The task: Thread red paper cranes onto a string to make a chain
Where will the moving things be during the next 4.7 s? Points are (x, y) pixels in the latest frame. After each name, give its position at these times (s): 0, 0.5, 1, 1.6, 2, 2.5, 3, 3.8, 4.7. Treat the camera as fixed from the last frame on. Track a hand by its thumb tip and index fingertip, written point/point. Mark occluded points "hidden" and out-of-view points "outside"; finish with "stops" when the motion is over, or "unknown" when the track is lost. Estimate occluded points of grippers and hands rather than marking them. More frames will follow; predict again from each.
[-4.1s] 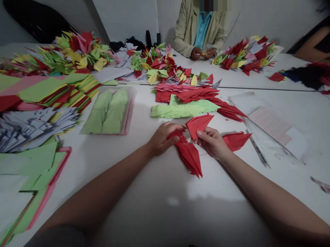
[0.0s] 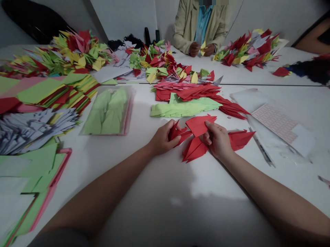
long bunch of red paper cranes: (192, 129) (192, 129) (191, 130) (192, 130) (191, 127) (189, 126) (187, 126) (190, 126) (184, 128)
left hand: (180, 138)/(178, 133) (181, 141)/(180, 134) (183, 144)/(181, 136) (183, 143)/(180, 136) (179, 137)/(177, 131) (176, 128)/(175, 125) (172, 126)/(172, 122) (166, 117)/(166, 116) (161, 116)/(172, 119)
right hand: (206, 121)/(210, 136) (206, 122)/(208, 136) (205, 122)/(207, 137) (206, 122)/(207, 136) (204, 123)/(208, 136) (202, 125)/(205, 138) (196, 130)/(199, 144) (204, 123)/(209, 134) (193, 134)/(193, 140)

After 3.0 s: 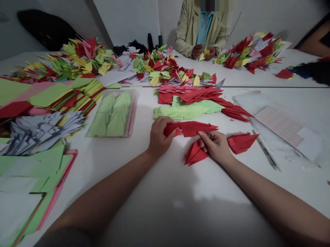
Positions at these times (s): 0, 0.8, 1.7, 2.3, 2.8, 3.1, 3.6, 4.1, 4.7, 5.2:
long bunch of red paper cranes: (190, 128) (193, 129) (187, 130) (183, 128) (185, 127) (184, 128) (181, 126) (183, 125) (187, 132) (188, 130)
left hand: (175, 128)/(175, 124) (169, 120)/(169, 119) (164, 119)/(175, 122) (161, 117)/(170, 121) (171, 120)/(173, 121) (176, 124)/(175, 121) (173, 122)/(170, 118) (173, 122)/(169, 118) (183, 133)/(177, 116) (188, 143)/(181, 117)
right hand: (199, 133)/(202, 146) (207, 126)/(212, 136) (196, 137)/(195, 142) (203, 131)/(202, 137) (206, 128)/(206, 136) (204, 129)/(202, 136) (205, 129)/(204, 132) (216, 126)/(217, 128) (208, 126)/(208, 128) (209, 125)/(209, 127)

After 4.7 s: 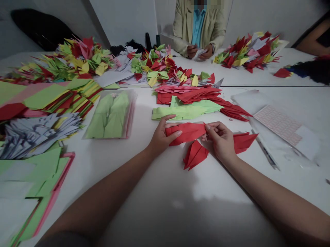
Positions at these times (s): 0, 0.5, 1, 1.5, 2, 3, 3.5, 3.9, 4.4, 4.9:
left hand: (182, 134)/(175, 117) (187, 144)/(179, 118) (186, 143)/(184, 122) (188, 145)/(184, 122) (184, 137)/(180, 119) (186, 140)/(182, 120) (180, 129)/(177, 123) (180, 129)/(179, 132) (181, 130)/(180, 129) (185, 137)/(179, 139)
right hand: (207, 127)/(207, 128) (208, 126)/(208, 127) (207, 126)/(207, 127) (206, 127)/(206, 127) (199, 132)/(200, 127) (207, 126)/(206, 121) (207, 127)/(207, 125) (205, 128)/(205, 126) (203, 128)/(203, 135) (198, 135)/(196, 136)

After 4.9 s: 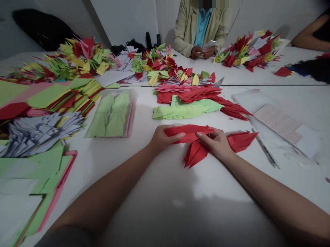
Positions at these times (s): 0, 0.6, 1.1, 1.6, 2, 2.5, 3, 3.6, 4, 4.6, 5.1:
long bunch of red paper cranes: (188, 133) (184, 129) (175, 115) (140, 130) (140, 138) (150, 135) (151, 141) stops
small bunch of red paper cranes: (195, 154) (195, 154) (195, 154) (195, 154) (195, 153) (194, 152) (190, 146) (188, 158) (197, 146) (202, 149) (192, 136)
thin white string: hidden hidden hidden hidden hidden hidden hidden (192, 143) (192, 133) (201, 132) (209, 130)
left hand: (185, 135)/(180, 137) (181, 129)/(177, 132) (168, 116)/(164, 112) (137, 125)/(139, 115) (138, 132)/(139, 123) (151, 141)/(155, 126) (194, 143)/(190, 136) (194, 156)/(190, 155) (188, 134)/(181, 144) (195, 147)/(187, 150) (186, 136)/(180, 140)
right hand: (198, 134)/(196, 135) (212, 122)/(206, 130) (208, 124)/(205, 119) (196, 164)/(195, 136) (191, 164)/(191, 134) (196, 160)/(189, 134) (201, 148)/(194, 133) (199, 139)/(194, 137) (197, 137)/(200, 141) (198, 136)/(200, 143) (212, 123)/(213, 133)

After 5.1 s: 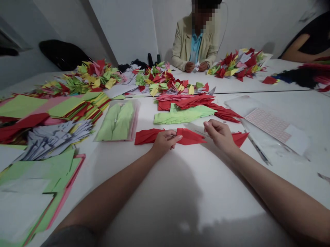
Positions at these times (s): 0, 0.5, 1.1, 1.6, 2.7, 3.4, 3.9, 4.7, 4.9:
small bunch of red paper cranes: (189, 137) (186, 144) (183, 153) (181, 127) (178, 129) (188, 130) (190, 136) stops
thin white string: (202, 130) (196, 135) (189, 140) (206, 127) (206, 131) hidden hidden hidden hidden
right hand: (204, 123)/(207, 134) (196, 138)/(190, 124) (192, 140)/(188, 140) (223, 118)/(219, 121) (214, 115)/(211, 119) (199, 134)/(200, 129) (196, 142)/(193, 139) (193, 142)/(192, 141) (193, 143)/(191, 142)

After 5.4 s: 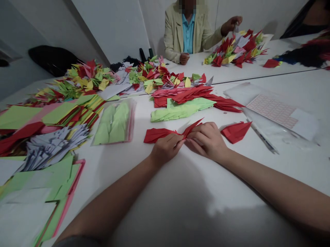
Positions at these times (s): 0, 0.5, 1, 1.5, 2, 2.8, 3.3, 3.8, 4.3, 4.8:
small bunch of red paper cranes: (190, 130) (188, 130) (188, 126) (187, 125) (188, 131) (189, 134) (189, 132) (190, 140) (191, 127) (190, 132)
left hand: (183, 141)/(184, 141) (183, 141)/(182, 146) (179, 135)/(178, 136) (178, 134)/(177, 131) (181, 137)/(183, 136) (182, 139)/(185, 139) (180, 137)/(184, 136) (182, 141)/(187, 141) (178, 136)/(178, 134) (183, 139)/(181, 140)
right hand: (190, 140)/(189, 139) (193, 138)/(192, 137) (202, 127)/(202, 123) (199, 131)/(198, 126) (193, 138)/(193, 136) (197, 137)/(195, 136) (198, 133)/(194, 129) (195, 140)/(189, 140) (196, 136)/(201, 115) (192, 136)/(193, 133)

